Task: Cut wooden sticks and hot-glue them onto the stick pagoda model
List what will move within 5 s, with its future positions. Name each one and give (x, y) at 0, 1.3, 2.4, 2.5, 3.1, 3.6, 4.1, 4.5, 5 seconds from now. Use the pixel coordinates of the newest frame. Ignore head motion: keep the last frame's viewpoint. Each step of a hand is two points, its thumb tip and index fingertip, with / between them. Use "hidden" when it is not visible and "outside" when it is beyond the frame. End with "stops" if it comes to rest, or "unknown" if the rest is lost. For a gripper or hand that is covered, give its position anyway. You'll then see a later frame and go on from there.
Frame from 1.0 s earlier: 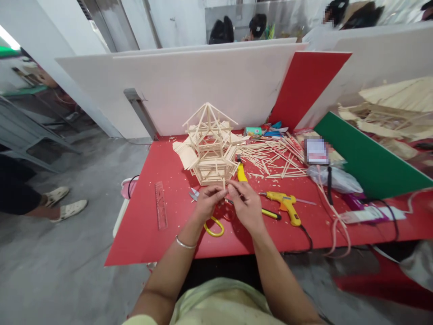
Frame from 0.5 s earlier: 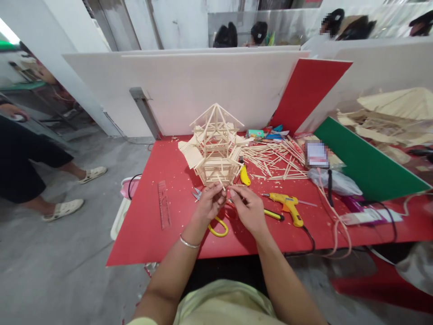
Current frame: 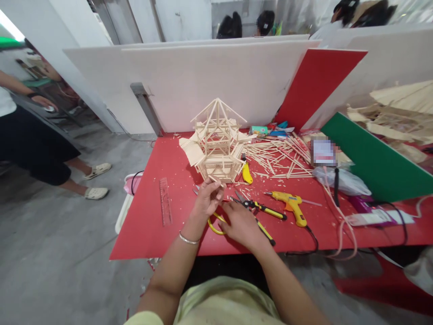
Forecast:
scissors with yellow and red handles: (212, 213) (234, 203) (230, 219) (224, 219) (220, 214) stops
yellow hot glue gun: (292, 202) (292, 202) (292, 202) (292, 202) (291, 202) (291, 201) (297, 170) (246, 145) (236, 148)
short wooden stick: (216, 181) (213, 189) (192, 176) (195, 176) (212, 178) (214, 174) (213, 174) (212, 170) (214, 169)
left hand: (221, 184)/(218, 184) (217, 184)/(213, 188) (196, 174)/(196, 180) (201, 176)/(199, 179) (218, 178)/(217, 179) (219, 177)/(216, 177) (216, 176)/(217, 177) (219, 171)/(220, 172) (219, 170)/(220, 171)
right hand: (223, 220)/(221, 208) (233, 207)/(236, 190) (228, 217)/(232, 202) (224, 219)/(225, 204) (304, 211)/(308, 210) (293, 212)/(294, 208) (292, 186)/(297, 178) (246, 159)/(261, 146) (245, 158)/(248, 144)

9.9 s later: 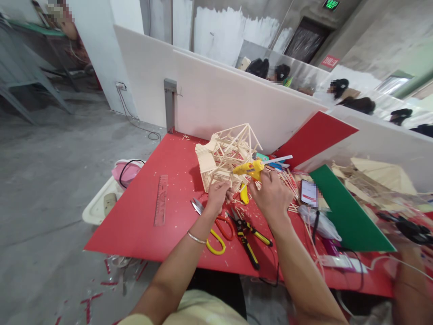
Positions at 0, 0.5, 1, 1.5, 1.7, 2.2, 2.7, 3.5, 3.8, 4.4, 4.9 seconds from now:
yellow hot glue gun: (252, 168) (255, 168) (259, 170) (298, 224) (277, 222) (287, 228) (278, 226) (275, 203) (290, 232) (296, 234) (296, 234)
thin wooden stick: hidden hidden hidden hidden hidden (230, 199) (229, 197) (243, 202) (245, 207) (227, 201) (222, 195)
left hand: (233, 181)/(233, 189) (232, 180)/(233, 190) (229, 178)/(229, 187) (230, 186)/(231, 193) (230, 194)/(227, 192) (227, 194)/(224, 200) (234, 198)/(231, 196) (254, 207)/(250, 210) (253, 208)/(251, 212) (216, 195)/(217, 195) (213, 194)/(214, 193)
right hand: (256, 180)/(261, 170) (258, 179)/(264, 169) (253, 181)/(267, 174) (294, 232)/(296, 227) (280, 228)/(279, 228) (257, 212)/(252, 208) (277, 239)/(284, 235) (275, 218)/(274, 209) (293, 243)/(292, 237) (243, 212)/(239, 203) (233, 200)/(235, 188)

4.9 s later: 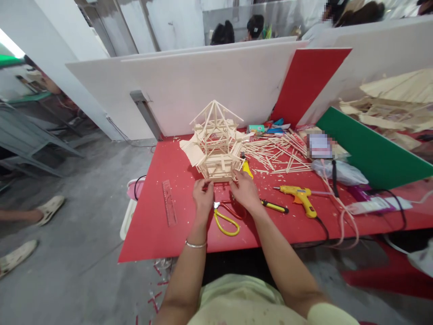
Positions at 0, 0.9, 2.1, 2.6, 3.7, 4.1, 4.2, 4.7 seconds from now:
wooden stick: hidden (272, 165) (225, 191) (225, 186) (217, 176) (219, 173) (220, 173) (227, 188)
left hand: (212, 183)/(213, 182) (221, 186)/(223, 186) (219, 193)/(222, 194) (223, 190)/(224, 196) (221, 182)/(223, 182) (222, 181)/(223, 181) (224, 181)/(224, 182) (225, 192)/(223, 195)
right hand: (233, 181)/(232, 170) (270, 168)/(275, 164) (234, 191)/(231, 189) (233, 189)/(230, 191) (226, 191)/(222, 192) (222, 188)/(218, 190) (223, 187)/(218, 189) (235, 184)/(232, 186)

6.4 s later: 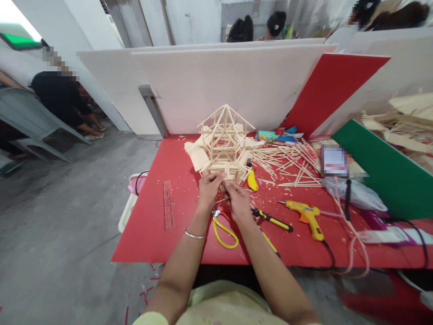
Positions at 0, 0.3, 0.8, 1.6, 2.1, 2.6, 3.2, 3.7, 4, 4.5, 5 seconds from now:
black and yellow snips: (265, 221) (265, 221) (265, 221) (265, 221) (265, 221) (265, 221) (265, 221) (258, 220) (270, 230) (244, 217) (239, 213)
wooden stick: (225, 176) (225, 176) (225, 177) (224, 177) (222, 178) (228, 204) (234, 210) (228, 202) (224, 199) stops
left hand: (226, 173)/(224, 180) (226, 173)/(224, 180) (226, 173)/(224, 180) (226, 173)/(224, 179) (224, 177)/(221, 183) (228, 208)/(228, 201) (233, 211)/(236, 214) (228, 204)/(228, 205) (224, 201)/(224, 203) stops
right hand: (225, 182)/(223, 186) (226, 181)/(224, 187) (226, 181)/(223, 186) (226, 181)/(223, 188) (225, 186)/(220, 192) (234, 209)/(240, 217) (240, 213)/(241, 214) (261, 236)/(269, 219) (275, 237)/(261, 245) (249, 231)/(245, 208) (246, 228)/(245, 205)

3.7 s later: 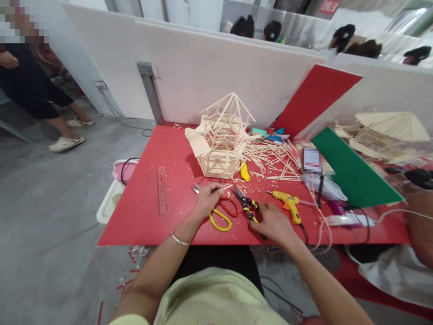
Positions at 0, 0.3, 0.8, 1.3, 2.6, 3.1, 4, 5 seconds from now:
scissors with yellow and red handles: (218, 209) (218, 209) (218, 209) (218, 209) (218, 209) (218, 209) (215, 207) (227, 209)
black and yellow snips: (249, 207) (262, 212) (240, 201) (235, 199) (245, 204) (248, 213) (254, 206) (254, 206)
wooden stick: (225, 188) (222, 185) (221, 183) (219, 184) (221, 188) (222, 189) (201, 187) (207, 188)
left hand: (226, 189)/(225, 191) (223, 186)/(221, 189) (221, 185)/(220, 189) (222, 187)/(221, 191) (226, 188)/(225, 194) (228, 191)/(228, 195) (202, 187)/(201, 187) (214, 193)/(212, 195)
right hand: (251, 221)/(258, 206) (266, 218)/(253, 227) (243, 215)/(239, 195) (239, 212)/(240, 192) (250, 220)/(242, 207) (253, 228)/(245, 220) (221, 209)/(218, 193) (223, 215)/(224, 197)

